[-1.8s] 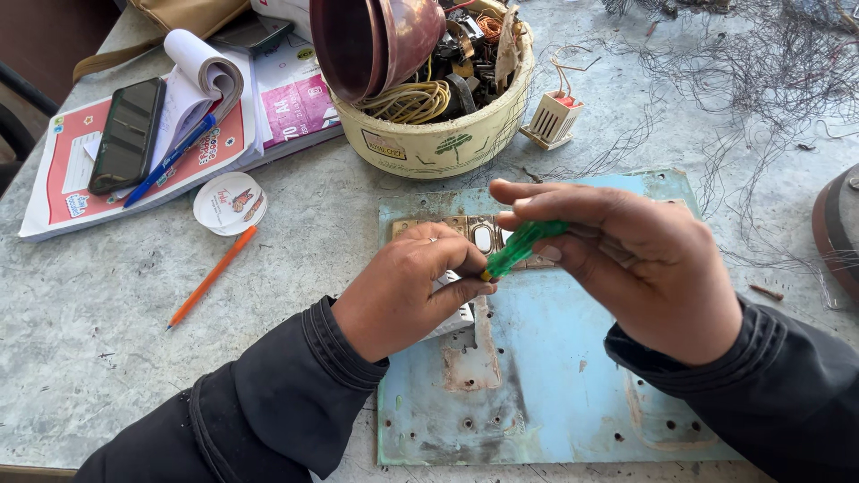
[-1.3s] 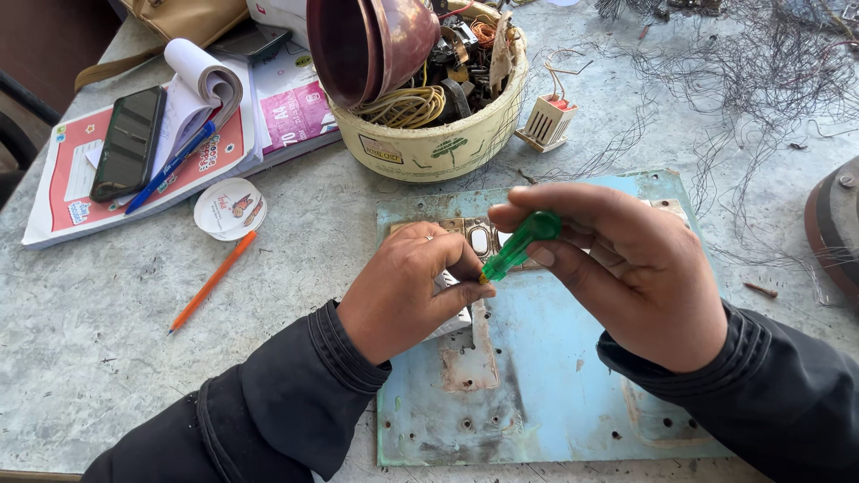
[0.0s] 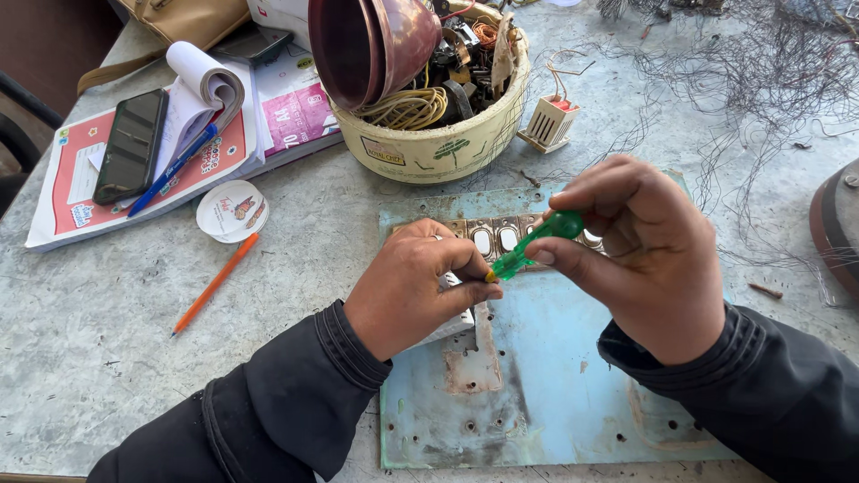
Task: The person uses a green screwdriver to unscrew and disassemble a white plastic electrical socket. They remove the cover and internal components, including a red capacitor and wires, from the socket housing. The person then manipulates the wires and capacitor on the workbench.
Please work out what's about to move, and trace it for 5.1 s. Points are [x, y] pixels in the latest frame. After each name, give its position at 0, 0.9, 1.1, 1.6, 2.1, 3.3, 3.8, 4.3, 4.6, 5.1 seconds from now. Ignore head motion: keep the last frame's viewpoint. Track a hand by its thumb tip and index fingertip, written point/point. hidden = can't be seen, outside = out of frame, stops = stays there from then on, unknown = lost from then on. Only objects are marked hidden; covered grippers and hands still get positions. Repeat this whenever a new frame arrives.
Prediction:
green-handled screwdriver: [514, 260] [506, 257] [508, 255] [514, 247] [516, 245] [512, 254] [495, 263] [492, 265] [497, 265] [516, 265]
left hand: [501, 298]/[480, 285] [493, 302]/[487, 276] [487, 295]/[491, 274] [493, 291]/[499, 267] [496, 294]/[502, 273] [492, 296]/[481, 281] [492, 303]/[464, 289] [485, 300]/[489, 278] stops
right hand: [540, 250]/[557, 203] [552, 243]/[522, 208] [554, 235]/[523, 203] [566, 216]/[537, 189] [571, 203]/[544, 181] [553, 230]/[547, 200] [513, 268]/[504, 221] [527, 251]/[501, 220] [511, 272]/[507, 222] [528, 267]/[533, 211]

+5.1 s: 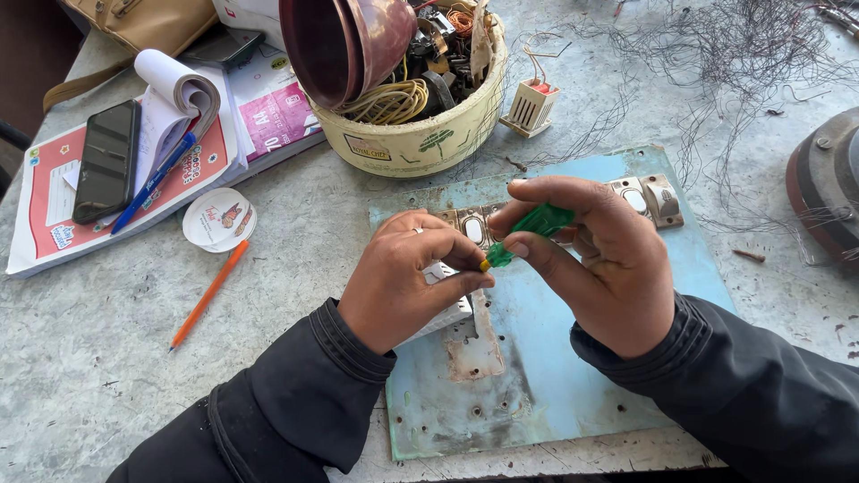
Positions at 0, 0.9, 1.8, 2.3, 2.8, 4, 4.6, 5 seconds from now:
green-handled screwdriver: [507, 247] [514, 244] [507, 242] [502, 245] [546, 230] [501, 290] [509, 282] [496, 308]
white plastic socket housing with knob and red capacitor: [440, 295] [443, 293] [442, 292] [440, 292] [440, 295] [412, 297] [427, 286] [420, 291]
left hand: [492, 288]/[479, 268] [486, 284]/[483, 263] [490, 285]/[465, 273] [486, 286]/[476, 268] [479, 327]/[464, 250] [431, 301]/[446, 256] [446, 319]/[469, 244] [442, 302]/[463, 258]
right hand: [519, 248]/[521, 192] [518, 244]/[524, 172] [519, 238]/[509, 170] [525, 242]/[506, 188] [560, 241]/[577, 180] [478, 302]/[468, 274] [482, 296]/[475, 282] [487, 315]/[465, 287]

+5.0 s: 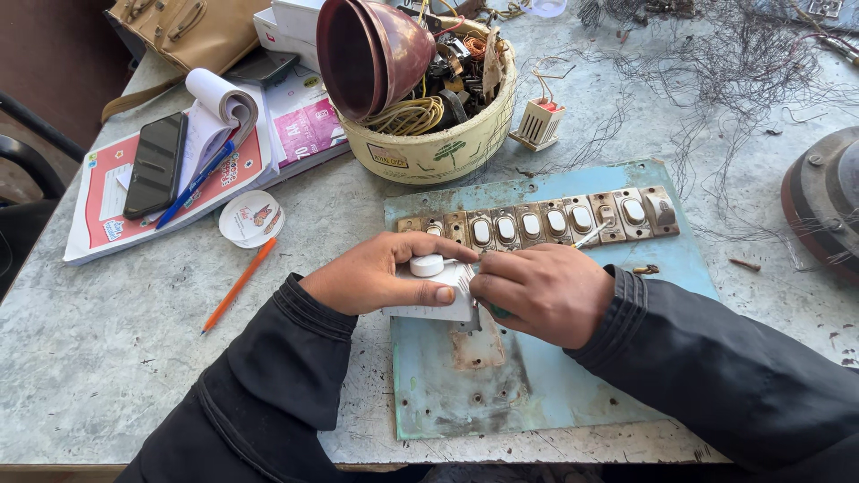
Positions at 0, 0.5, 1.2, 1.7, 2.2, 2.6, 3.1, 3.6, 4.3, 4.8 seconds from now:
green-handled screwdriver: [503, 309] [509, 291] [508, 289] [518, 285] [508, 298] [507, 297] [507, 297] [504, 295] [499, 304] [502, 306]
left hand: [452, 298]/[473, 261] [450, 284]/[467, 245] [451, 273]/[456, 245] [454, 298]/[460, 251] [455, 322]/[468, 258] [454, 322]/[470, 259] [450, 336]/[472, 262] [446, 349]/[459, 262] [442, 353]/[456, 270] [442, 354]/[458, 270]
right hand: [495, 316]/[475, 288] [486, 292]/[475, 274] [484, 296]/[479, 279] [484, 297]/[488, 280] [484, 312]/[484, 294] [483, 311]/[483, 292] [486, 312]/[482, 294] [477, 308]/[480, 294] [485, 314]/[474, 300] [485, 314]/[480, 299]

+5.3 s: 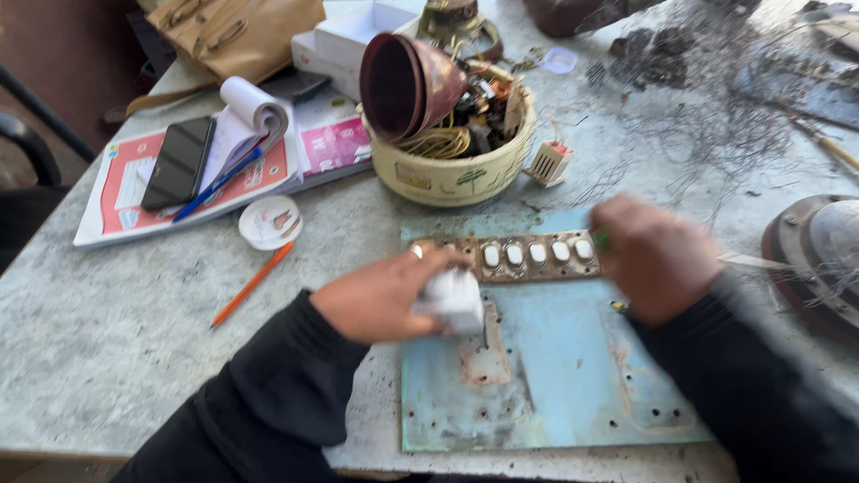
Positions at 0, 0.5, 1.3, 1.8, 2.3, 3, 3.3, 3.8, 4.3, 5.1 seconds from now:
green-handled screwdriver: [605, 240] [639, 212] [539, 296] [574, 283] [613, 287] [566, 333] [567, 310] [542, 300] [538, 325] [636, 218]
white plastic socket housing with knob and red capacitor: [451, 301] [438, 281] [462, 288] [464, 274] [467, 292] [469, 295] [480, 319] [445, 284] [443, 283] [444, 271]
flat white cover plate: hidden hidden [484, 291] [482, 283] hidden hidden hidden [537, 348] [532, 344] [752, 257]
left hand: [452, 330]/[464, 258] [439, 254]/[457, 253] [472, 348]/[481, 262] [478, 328]/[487, 248] [480, 346]/[499, 268] [481, 347]/[491, 269] [483, 363]/[508, 291] [439, 321]/[453, 250] [433, 312]/[454, 253] [454, 311]/[452, 232]
right hand: [596, 234]/[603, 231] [622, 211]/[623, 203] [521, 304]/[506, 273] [546, 303]/[545, 269] [637, 296]/[647, 264] [560, 355]/[576, 332] [543, 324]/[553, 303] [525, 314]/[522, 289] [527, 356]/[520, 304] [621, 228]/[622, 216]

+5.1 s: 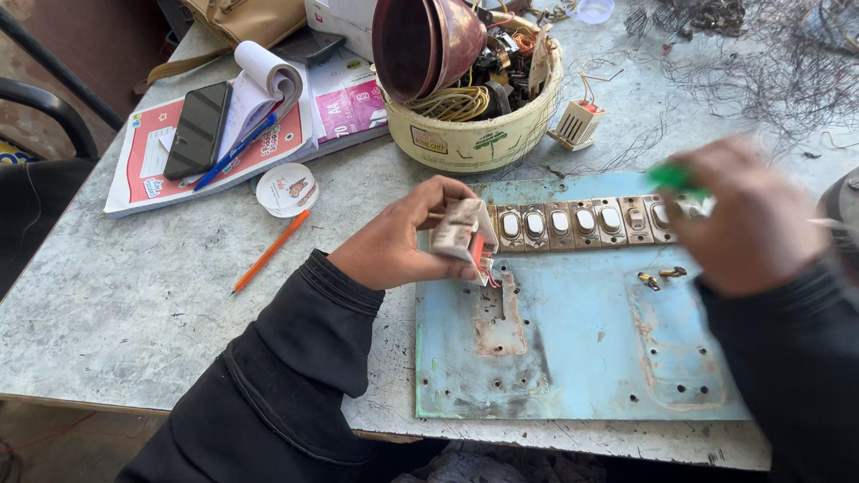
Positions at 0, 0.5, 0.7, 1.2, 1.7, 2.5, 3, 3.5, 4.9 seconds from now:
green-handled screwdriver: [682, 181] [530, 298] [525, 300] [524, 309] [522, 303] [521, 304] [515, 309] [513, 315] [552, 256]
white plastic socket housing with knob and red capacitor: [464, 239] [489, 245] [468, 249] [475, 244] [476, 235] [475, 239] [473, 267] [460, 271] [463, 225]
flat white cover plate: [821, 224] [739, 218] stops
left hand: [475, 281]/[474, 198] [502, 254]/[503, 193] [471, 208]/[493, 202] [465, 200]/[497, 200] [453, 192]/[489, 194] [492, 256]/[483, 188] [474, 311]/[496, 225] [453, 315]/[484, 242] [459, 250]/[465, 175]
right hand: [663, 193]/[665, 178] [516, 320]/[509, 283] [515, 321]/[504, 277] [522, 327]/[497, 295] [514, 318]/[506, 292] [512, 316]/[502, 288] [496, 333]/[506, 305] [510, 333]/[502, 308] [557, 283]/[560, 259]

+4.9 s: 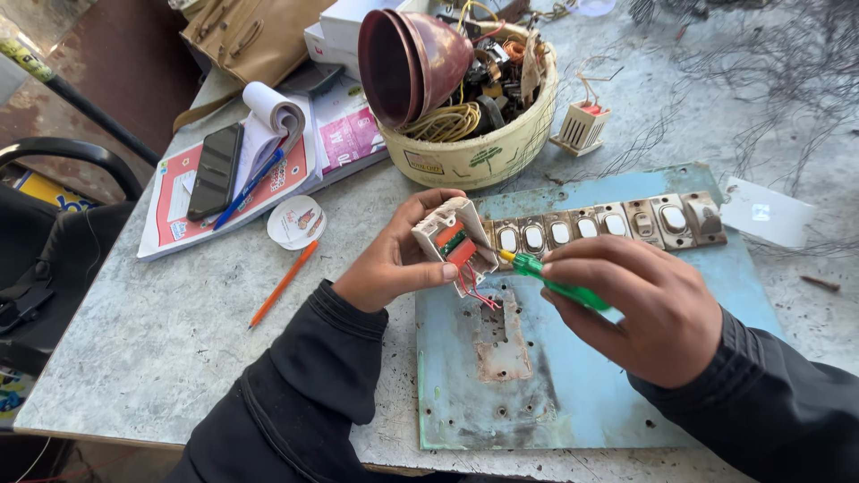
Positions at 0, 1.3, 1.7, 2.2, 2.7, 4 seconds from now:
green-handled screwdriver: [544, 272] [548, 266] [541, 257] [539, 268] [546, 267] [526, 281]
white plastic socket housing with knob and red capacitor: [456, 244] [457, 246] [452, 244] [446, 243] [455, 247] [448, 261]
left hand: [451, 271]/[456, 191] [455, 214]/[474, 204] [435, 192]/[469, 203] [428, 196]/[461, 197] [468, 216]/[474, 210] [449, 224]/[470, 231]
right hand: [552, 301]/[551, 275] [574, 297]/[538, 260] [545, 281]/[538, 255] [571, 293]/[535, 261] [570, 296]/[534, 264] [542, 307]/[533, 282]

